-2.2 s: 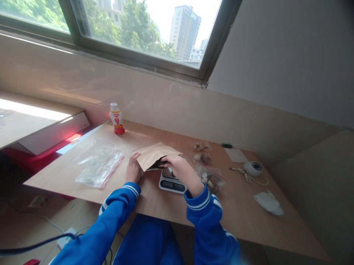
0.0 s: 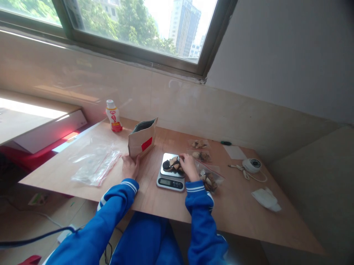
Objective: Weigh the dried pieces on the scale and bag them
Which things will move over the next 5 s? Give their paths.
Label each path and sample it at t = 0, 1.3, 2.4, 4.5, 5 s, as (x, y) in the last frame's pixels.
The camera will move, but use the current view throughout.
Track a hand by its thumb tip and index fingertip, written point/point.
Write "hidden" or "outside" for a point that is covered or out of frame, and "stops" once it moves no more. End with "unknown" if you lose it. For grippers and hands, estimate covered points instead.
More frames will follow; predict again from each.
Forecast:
small dark dried piece: hidden hidden (178, 171) (192, 194) (193, 194)
right hand: (182, 158)/(179, 157) (157, 144)/(153, 134) (177, 172)/(173, 167) (196, 196)/(193, 194) (198, 196)/(194, 194)

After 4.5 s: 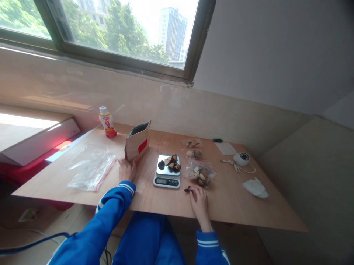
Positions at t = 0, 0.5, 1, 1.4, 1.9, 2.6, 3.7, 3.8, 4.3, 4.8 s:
clear zip bag: (93, 172) (93, 172) (93, 172) (93, 172) (94, 172) (97, 167) (155, 176) (155, 176) (164, 182) (165, 170)
left hand: (135, 159)/(126, 158) (134, 160)/(125, 157) (130, 166)/(122, 160) (118, 174)/(107, 171) (107, 176)/(104, 174) (104, 177)/(104, 174) (141, 182)/(143, 181) (141, 182)/(144, 180) (164, 194)/(167, 187) (161, 191)/(164, 178)
right hand: (192, 191)/(189, 190) (193, 191)/(189, 190) (194, 192)/(189, 190) (194, 192)/(189, 190) (194, 192)/(189, 190) (194, 192)/(189, 189) (175, 190)/(170, 186) (174, 190)/(169, 187) (169, 187)/(165, 182) (169, 188)/(167, 185)

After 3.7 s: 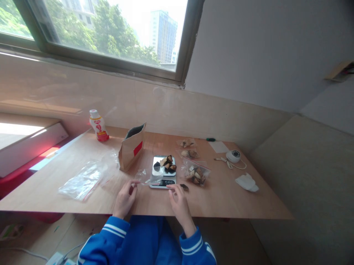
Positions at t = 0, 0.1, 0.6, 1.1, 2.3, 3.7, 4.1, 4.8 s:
clear zip bag: (150, 178) (150, 178) (160, 183) (161, 171) (156, 178) (144, 184) stops
curved dark and tan dried piece: (171, 169) (171, 169) (171, 169) (171, 169) (171, 169) (173, 169) (171, 172) (170, 177)
left hand: (137, 185)/(139, 184) (137, 185)/(139, 183) (160, 195)/(163, 188) (157, 193)/(160, 179) (148, 188)/(149, 187) (151, 182)/(153, 179) stops
right hand: (171, 190)/(166, 187) (170, 190)/(165, 188) (165, 188)/(161, 183) (165, 188)/(163, 186) (160, 182)/(160, 185) (171, 172)/(169, 165) (169, 173)/(167, 167) (166, 177)/(166, 170)

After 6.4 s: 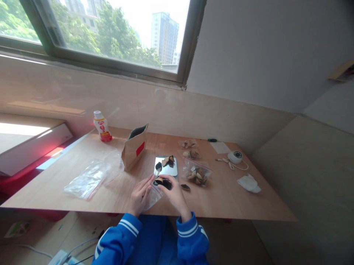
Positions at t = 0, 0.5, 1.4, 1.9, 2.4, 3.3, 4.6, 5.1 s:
clear zip bag: (153, 191) (153, 199) (156, 193) (155, 182) (150, 182) (150, 186) stops
curved dark and tan dried piece: (164, 183) (159, 184) (171, 171) (171, 167) (171, 172) (159, 174) (152, 180) (150, 182)
left hand: (149, 187)/(154, 178) (153, 186)/(157, 186) (154, 187)/(157, 183) (141, 180)/(141, 179) (141, 181)/(142, 177) (143, 180)/(145, 175) (142, 181)/(142, 173) unknown
right hand: (159, 185)/(159, 176) (154, 185)/(156, 176) (168, 172)/(168, 167) (173, 174)/(169, 173) (170, 173)/(167, 166) (155, 173)/(154, 165) (163, 166)/(161, 161) (159, 171)/(158, 169)

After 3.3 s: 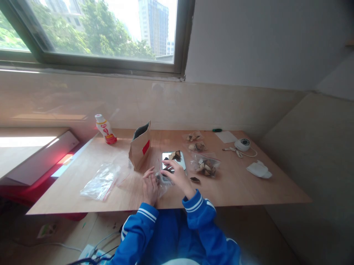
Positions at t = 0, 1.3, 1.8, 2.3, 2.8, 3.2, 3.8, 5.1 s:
dark round dried piece: (166, 160) (166, 160) (167, 163) (177, 167) (159, 170) hidden hidden hidden
curved dark and tan dried piece: (168, 170) (162, 176) (160, 178) (158, 180) hidden hidden hidden hidden
cluster of brown dried pieces: (175, 156) (175, 156) (175, 156) (175, 156) (175, 156) (174, 157) (170, 158) (159, 174)
right hand: (163, 169)/(162, 162) (171, 162)/(168, 157) (167, 167)/(166, 165) (175, 165)/(175, 161) (168, 164)/(164, 162) (172, 161)/(170, 158) (177, 160)/(173, 157) (172, 161)/(169, 156)

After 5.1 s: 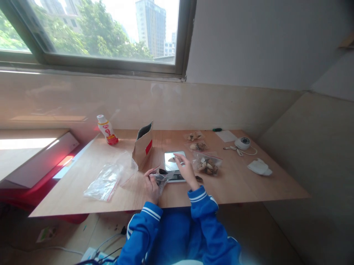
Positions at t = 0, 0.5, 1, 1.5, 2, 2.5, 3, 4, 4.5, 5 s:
clear zip bag: (161, 180) (164, 179) (185, 188) (179, 171) (180, 184) (183, 190) (197, 200) (199, 199) (199, 203) (200, 202)
cluster of brown dried pieces: (162, 174) (160, 179) (190, 187) (184, 174) (184, 190) (189, 192) (199, 204) (203, 202) stops
left hand: (151, 175)/(152, 171) (149, 172)/(151, 171) (181, 175)/(184, 170) (163, 170)/(169, 166) (160, 168)/(166, 175) (166, 182)/(168, 180) (186, 188)/(188, 185) (179, 190)/(178, 188) (177, 192)/(177, 189) (178, 195)/(175, 192)
right hand: (175, 160)/(172, 155) (185, 172)/(180, 168) (196, 179)/(191, 171) (193, 162)/(188, 163) (197, 174)/(190, 172) (202, 180)/(196, 179) (207, 195)/(201, 191) (220, 191)/(216, 188) (222, 193)/(216, 191) (223, 193)/(217, 192)

